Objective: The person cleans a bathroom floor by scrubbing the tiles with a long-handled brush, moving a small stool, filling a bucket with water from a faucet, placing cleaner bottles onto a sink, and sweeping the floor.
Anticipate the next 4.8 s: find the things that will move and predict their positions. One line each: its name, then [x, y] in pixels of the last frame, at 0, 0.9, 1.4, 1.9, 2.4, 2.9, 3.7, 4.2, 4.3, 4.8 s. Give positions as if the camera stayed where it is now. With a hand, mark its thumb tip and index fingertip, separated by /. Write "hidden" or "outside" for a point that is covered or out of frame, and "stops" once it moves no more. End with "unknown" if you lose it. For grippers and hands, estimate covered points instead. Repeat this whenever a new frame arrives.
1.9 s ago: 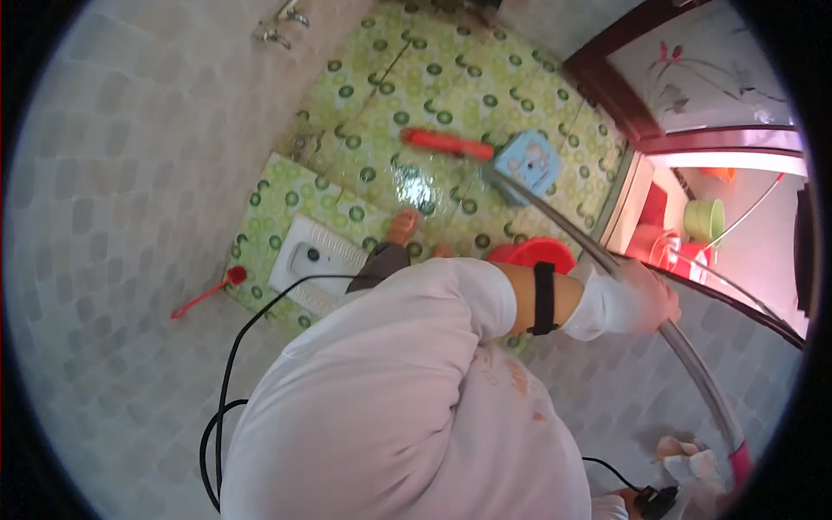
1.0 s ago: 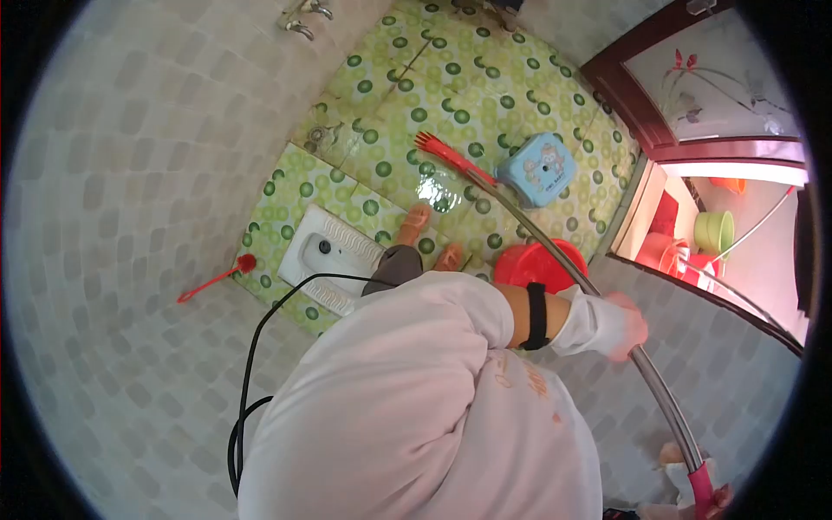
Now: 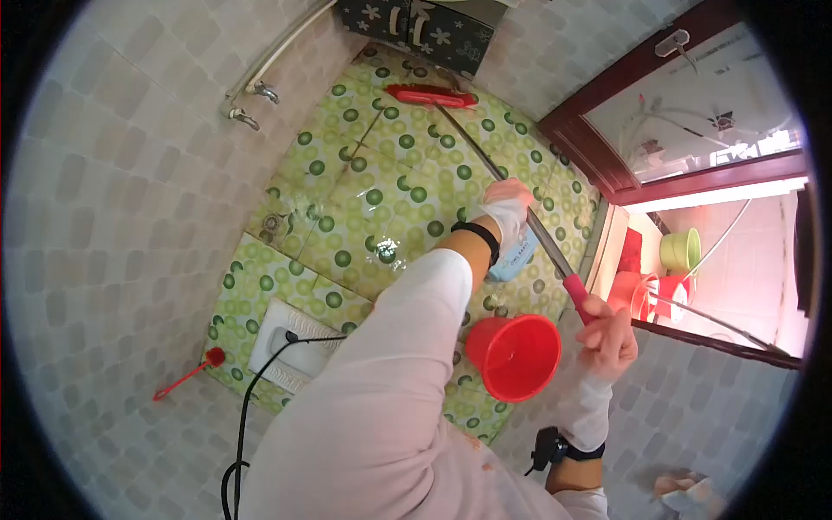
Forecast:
long-handled red floor brush: [497, 174] [453, 106] [436, 82] [436, 82] [454, 87] [476, 107] [550, 166] [505, 151] [507, 167] [492, 119]
left hand: [533, 212]/[527, 210] [483, 148]/[482, 141] [471, 124]/[469, 117] [474, 121]/[470, 115] [495, 130]/[492, 123] [499, 154]/[498, 147] [526, 200]/[526, 194] [522, 198]/[519, 190] [542, 218]/[538, 208] [520, 159]/[519, 154]
right hand: [629, 327]/[607, 324] [638, 237]/[603, 245] [624, 205]/[596, 184] [609, 186]/[588, 187] [603, 187]/[579, 196] [591, 206]/[572, 227] [685, 315]/[673, 322] [686, 286]/[671, 271] [703, 324]/[705, 325] [630, 259]/[617, 282]

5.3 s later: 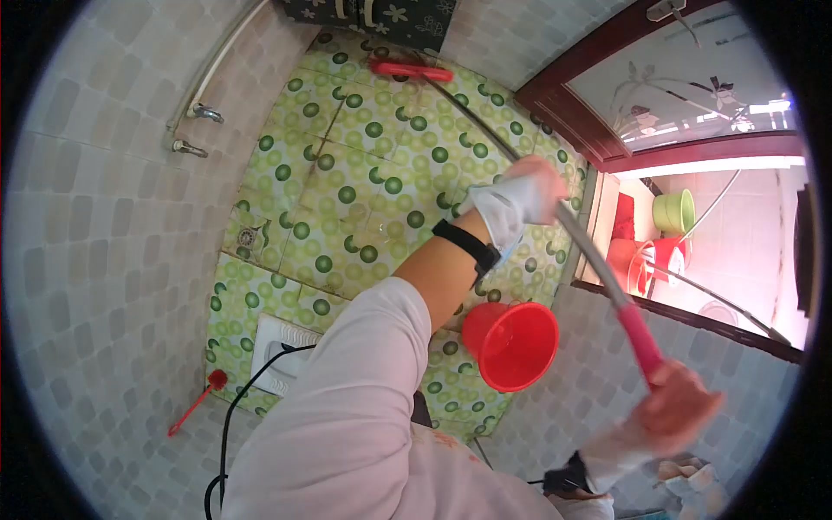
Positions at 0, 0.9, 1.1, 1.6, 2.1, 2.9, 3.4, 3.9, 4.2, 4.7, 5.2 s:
long-handled red floor brush: [523, 166] [562, 244] [587, 227] [569, 232] [543, 302] [573, 260] [567, 348] [488, 395] [385, 453] [333, 456] [329, 448]
left hand: [548, 216]/[549, 211] [598, 290]/[598, 282] [621, 276]/[618, 267] [600, 276]/[598, 268] [597, 351]/[601, 341] [585, 238]/[575, 235] [615, 382]/[605, 376] [545, 402]/[532, 397] [455, 400]/[429, 400] [389, 378]/[377, 386] [399, 376]/[382, 382]
right hand: [704, 385]/[687, 405] [739, 421]/[748, 422] [749, 441]/[752, 437] [720, 431]/[712, 416] [690, 467]/[668, 460] [680, 457]/[667, 457] unknown

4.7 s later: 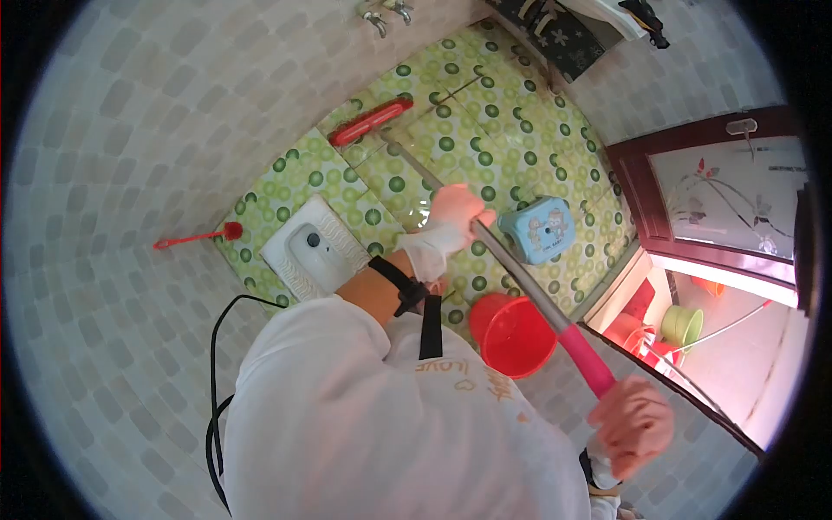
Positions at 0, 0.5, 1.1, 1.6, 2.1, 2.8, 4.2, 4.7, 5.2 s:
long-handled red floor brush: [455, 204] [464, 189] [557, 88] [560, 65] [526, 46] [510, 4] [419, 26] [417, 33] [411, 42]
left hand: [491, 210]/[472, 218] [506, 205]/[486, 208] [576, 127]/[573, 120] [599, 115]/[598, 111] [569, 95]/[571, 85] [531, 72]/[529, 63] [363, 42]/[364, 49] [356, 58]/[353, 62] [353, 70]/[347, 73]
right hand: [603, 465]/[616, 443] [655, 463]/[647, 443] [702, 275]/[691, 277] [751, 176]/[729, 202] [675, 70]/[686, 105] [576, 55]/[564, 69] [417, 44]/[414, 46] [406, 50]/[404, 52] [395, 62]/[394, 69]

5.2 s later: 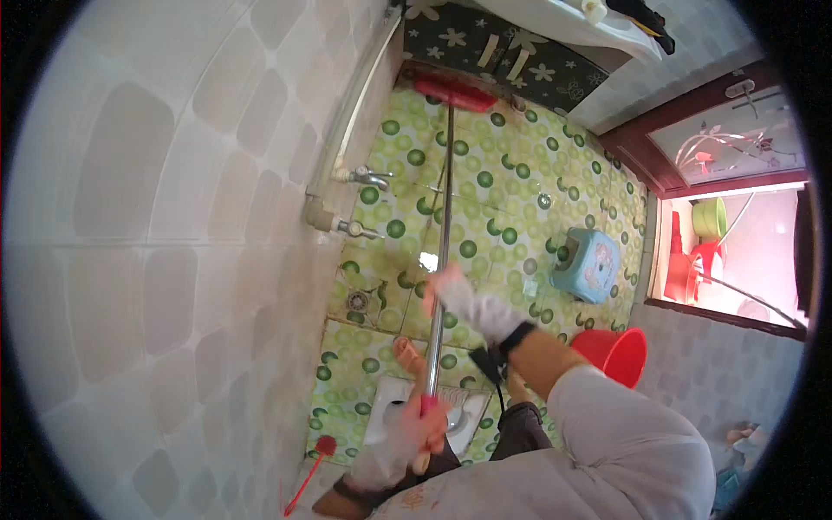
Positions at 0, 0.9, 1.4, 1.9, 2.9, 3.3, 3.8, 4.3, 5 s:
long-handled red floor brush: [443, 253] [441, 256] [440, 269] [520, 369] [555, 372] [466, 475] outside [741, 398] [715, 351]
left hand: [452, 400]/[446, 404] [455, 414]/[454, 420] [459, 424]/[449, 436] outside outside/[532, 518] outside unknown
right hand: [428, 280]/[432, 289] [424, 288]/[425, 285] [434, 309]/[431, 304] [490, 406]/[493, 405] [513, 369]/[510, 363] [426, 495]/[433, 493] outside/[606, 516] unknown

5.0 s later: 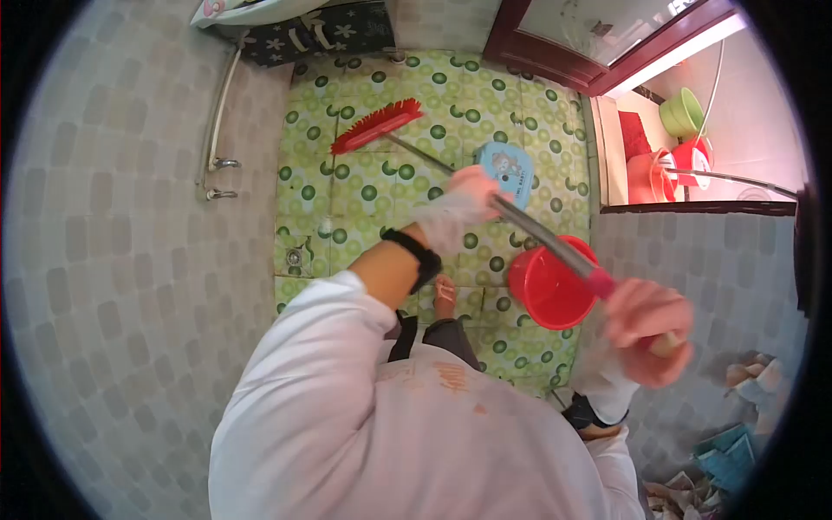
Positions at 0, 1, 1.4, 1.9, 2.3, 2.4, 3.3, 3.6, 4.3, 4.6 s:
long-handled red floor brush: [484, 195] [358, 166] [363, 161] [352, 187] [331, 193] [350, 207] [298, 189] [287, 180] [330, 216] [327, 190]
left hand: [511, 201]/[498, 199] [413, 174]/[417, 168] [437, 174]/[440, 165] [428, 192]/[432, 183] [398, 189]/[397, 186] [420, 202]/[416, 199] [374, 180]/[375, 175] [368, 178]/[372, 172] [406, 207]/[404, 203] [396, 185]/[398, 179]
right hand: [703, 357]/[654, 342] [551, 272]/[487, 274] [582, 416]/[482, 340] outside/[399, 436] [487, 438]/[419, 367] outside/[464, 424] [216, 391]/[296, 365] [175, 369]/[256, 348] outside/[389, 473] [358, 398]/[359, 365]

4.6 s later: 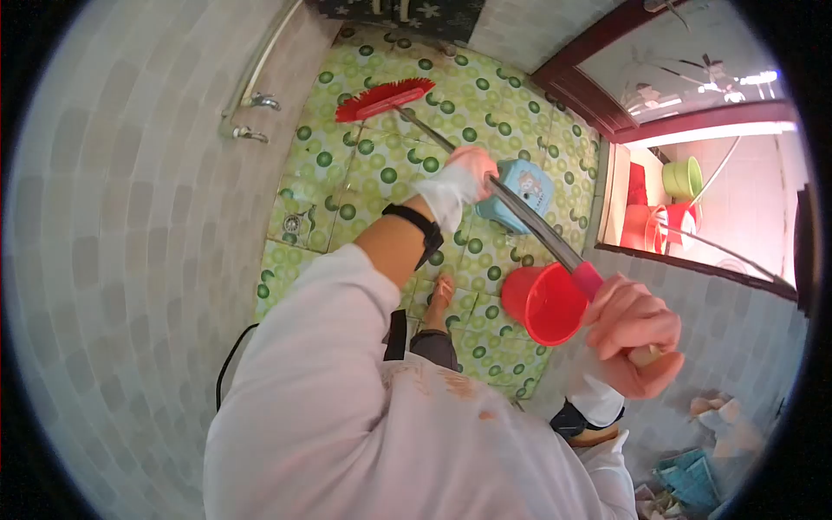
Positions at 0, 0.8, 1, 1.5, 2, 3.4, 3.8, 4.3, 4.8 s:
long-handled red floor brush: [484, 175] [563, 240] [545, 206] [550, 193] [632, 227] [637, 245] [651, 241] [601, 245] [574, 216]
left hand: [493, 184]/[495, 179] [548, 253]/[548, 249] [534, 223]/[535, 218] [525, 201]/[529, 193] [603, 234]/[603, 233] [613, 248]/[611, 243] [643, 255]/[641, 253] [588, 249]/[584, 244] [565, 220]/[565, 215]
right hand: [701, 353]/[643, 348] [734, 415]/[695, 404] [712, 380]/[672, 371] [723, 332]/[683, 330] [742, 357]/[714, 340] [746, 338]/[726, 343] [742, 375]/[725, 380] [738, 350]/[721, 355] [745, 320]/[718, 335]

